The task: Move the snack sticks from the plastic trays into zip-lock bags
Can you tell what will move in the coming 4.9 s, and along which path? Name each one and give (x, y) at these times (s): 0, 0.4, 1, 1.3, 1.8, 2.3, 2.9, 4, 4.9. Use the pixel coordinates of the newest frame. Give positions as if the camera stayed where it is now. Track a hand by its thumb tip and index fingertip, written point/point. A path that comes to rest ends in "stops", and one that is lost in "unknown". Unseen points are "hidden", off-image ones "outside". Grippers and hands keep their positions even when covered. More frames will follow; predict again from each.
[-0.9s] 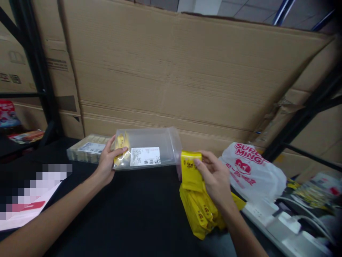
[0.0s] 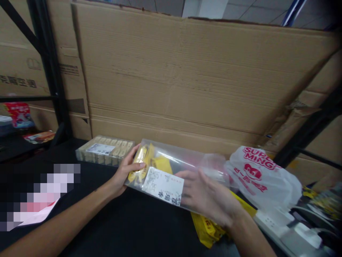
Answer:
clear plastic box with white label: (174, 178) (185, 195) (196, 214) (176, 177) (152, 150) (166, 165) (182, 185) (166, 159) (175, 173)
yellow snack packet: (160, 167) (161, 174) (162, 188) (148, 163) (134, 150) (144, 156) (150, 169) (143, 156) (149, 164)
yellow snack packet: hidden hidden hidden hidden (190, 196) (188, 168) (160, 166) hidden hidden
yellow snack packet: hidden hidden hidden hidden hidden hidden hidden (221, 161) (173, 162)
left hand: (146, 165)/(144, 144) (153, 179)/(151, 148) (161, 196)/(161, 157) (149, 169)/(147, 150) (138, 153)/(130, 140) (145, 162)/(141, 148) (153, 173)/(149, 154) (145, 160)/(139, 146) (151, 169)/(146, 152)

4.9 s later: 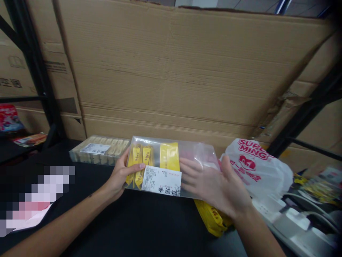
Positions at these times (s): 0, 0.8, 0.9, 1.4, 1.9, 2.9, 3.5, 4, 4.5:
clear plastic box with white label: (172, 168) (182, 183) (177, 176) (158, 153) (165, 160) (171, 170) (157, 152) (161, 157) (170, 171)
yellow snack packet: (145, 161) (150, 170) (147, 164) (137, 151) (141, 156) (145, 162) (135, 151) (139, 155) (146, 162)
yellow snack packet: (169, 158) (161, 171) (159, 164) (145, 149) (151, 155) (155, 162) (144, 149) (148, 153) (156, 162)
yellow snack packet: hidden hidden hidden (195, 189) (229, 158) (166, 163) hidden hidden hidden
yellow snack packet: hidden hidden hidden hidden hidden hidden (196, 194) (214, 159) (168, 165)
left hand: (147, 166)/(141, 150) (152, 175)/(150, 155) (148, 168)/(145, 152) (140, 156)/(134, 146) (143, 160)/(138, 149) (148, 166)/(144, 153) (139, 156)/(133, 146) (142, 159)/(136, 147) (148, 167)/(145, 154)
right hand: (225, 152)/(179, 161) (257, 182)/(179, 161) (242, 162)/(193, 156) (200, 191)/(207, 194) (236, 154)/(238, 162) (220, 159)/(181, 169) (193, 175)/(197, 180) (219, 156)/(221, 157) (214, 153)/(182, 160)

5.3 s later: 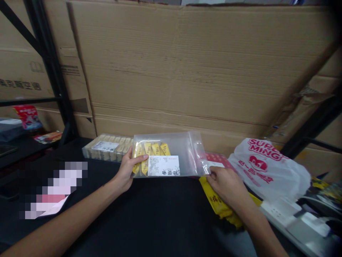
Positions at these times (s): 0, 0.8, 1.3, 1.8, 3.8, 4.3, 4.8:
clear plastic box with white label: (168, 155) (174, 168) (168, 158) (171, 162) (169, 162) (168, 160) (167, 163)
yellow snack packet: (147, 152) (153, 160) (149, 154) (151, 155) (151, 155) (149, 153) (151, 155)
yellow snack packet: (156, 151) (163, 160) (157, 153) (160, 155) (159, 155) (158, 153) (160, 156)
yellow snack packet: (165, 151) (173, 162) (167, 153) (170, 156) (170, 156) (168, 154) (171, 157)
yellow snack packet: (212, 194) (185, 173) (178, 162) (182, 166) hidden hidden hidden
yellow snack packet: hidden hidden (216, 193) (220, 161) (181, 163) (180, 160) (183, 164)
yellow snack packet: hidden hidden hidden hidden (225, 187) (218, 184) (204, 165)
left hand: (150, 156)/(145, 146) (155, 164)/(151, 151) (152, 158)/(145, 148) (153, 160)/(148, 148) (154, 160)/(148, 149) (153, 159)/(146, 148) (155, 161)/(149, 150)
right hand: (210, 175)/(211, 180) (214, 155)/(199, 160) (211, 173)/(213, 175) (227, 156)/(234, 156) (219, 168)/(222, 173) (216, 180)/(219, 179) (213, 160)/(214, 164)

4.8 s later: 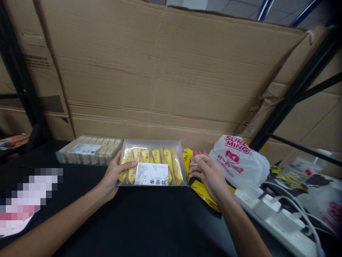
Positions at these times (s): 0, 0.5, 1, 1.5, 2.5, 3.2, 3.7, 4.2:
yellow snack packet: (188, 163) (181, 168) (179, 163) (181, 160) hidden hidden hidden hidden
yellow snack packet: hidden (197, 184) (198, 162) (196, 155) (188, 161) (172, 166) (174, 160) (172, 158)
right hand: (194, 157)/(196, 161) (188, 165)/(192, 163) (190, 166)/(196, 160) (198, 161)/(199, 156) (193, 160)/(194, 159) (197, 153)/(182, 163) (201, 195)/(205, 185) (200, 182)/(205, 184)

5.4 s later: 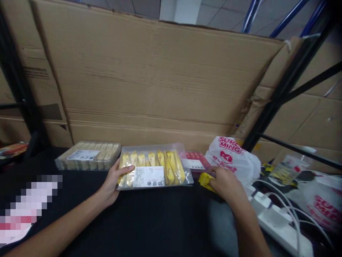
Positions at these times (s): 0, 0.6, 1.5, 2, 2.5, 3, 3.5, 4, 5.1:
clear plastic box with white label: (153, 167) (155, 170) (157, 171) (173, 164) (163, 171) (161, 172) (163, 173) (164, 173) (167, 172)
yellow snack packet: (180, 166) (181, 173) hidden hidden hidden hidden hidden hidden hidden
yellow snack packet: (207, 182) (189, 171) (182, 171) hidden hidden hidden hidden hidden hidden
left hand: (138, 167)/(133, 157) (140, 171)/(137, 161) (139, 171)/(135, 160) (144, 164)/(133, 143) (149, 146)/(155, 143) (155, 142)/(157, 126) (157, 144)/(155, 146) (157, 144)/(157, 148) (151, 146)/(160, 143)
right hand: (211, 177)/(207, 173) (193, 171)/(196, 164) (190, 163)/(186, 163) (194, 151)/(187, 151) (181, 152)/(179, 145) (174, 152)/(176, 136) (175, 154)/(175, 151) (182, 154)/(176, 152) (188, 156)/(183, 159)

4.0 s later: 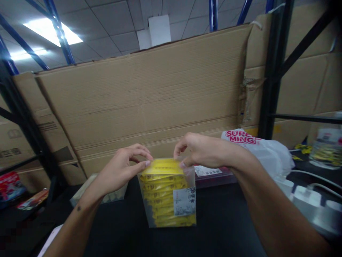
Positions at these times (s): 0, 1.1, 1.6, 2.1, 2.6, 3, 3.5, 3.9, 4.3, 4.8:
left hand: (152, 163)/(155, 165) (147, 166)/(157, 159) (160, 170)/(163, 162) (160, 169)/(168, 162) (157, 168)/(172, 168) (159, 167)/(171, 165) (151, 161)/(153, 157) (153, 167)/(155, 161) (155, 181)/(158, 162) (153, 168)/(156, 160)
right hand: (183, 165)/(177, 165) (187, 167)/(184, 172) (190, 162)/(181, 163) (183, 152)/(180, 158) (183, 151)/(177, 157) (186, 155)/(182, 161) (189, 157)/(183, 162) (186, 164)/(182, 163) (190, 179)/(180, 164) (187, 172)/(182, 163)

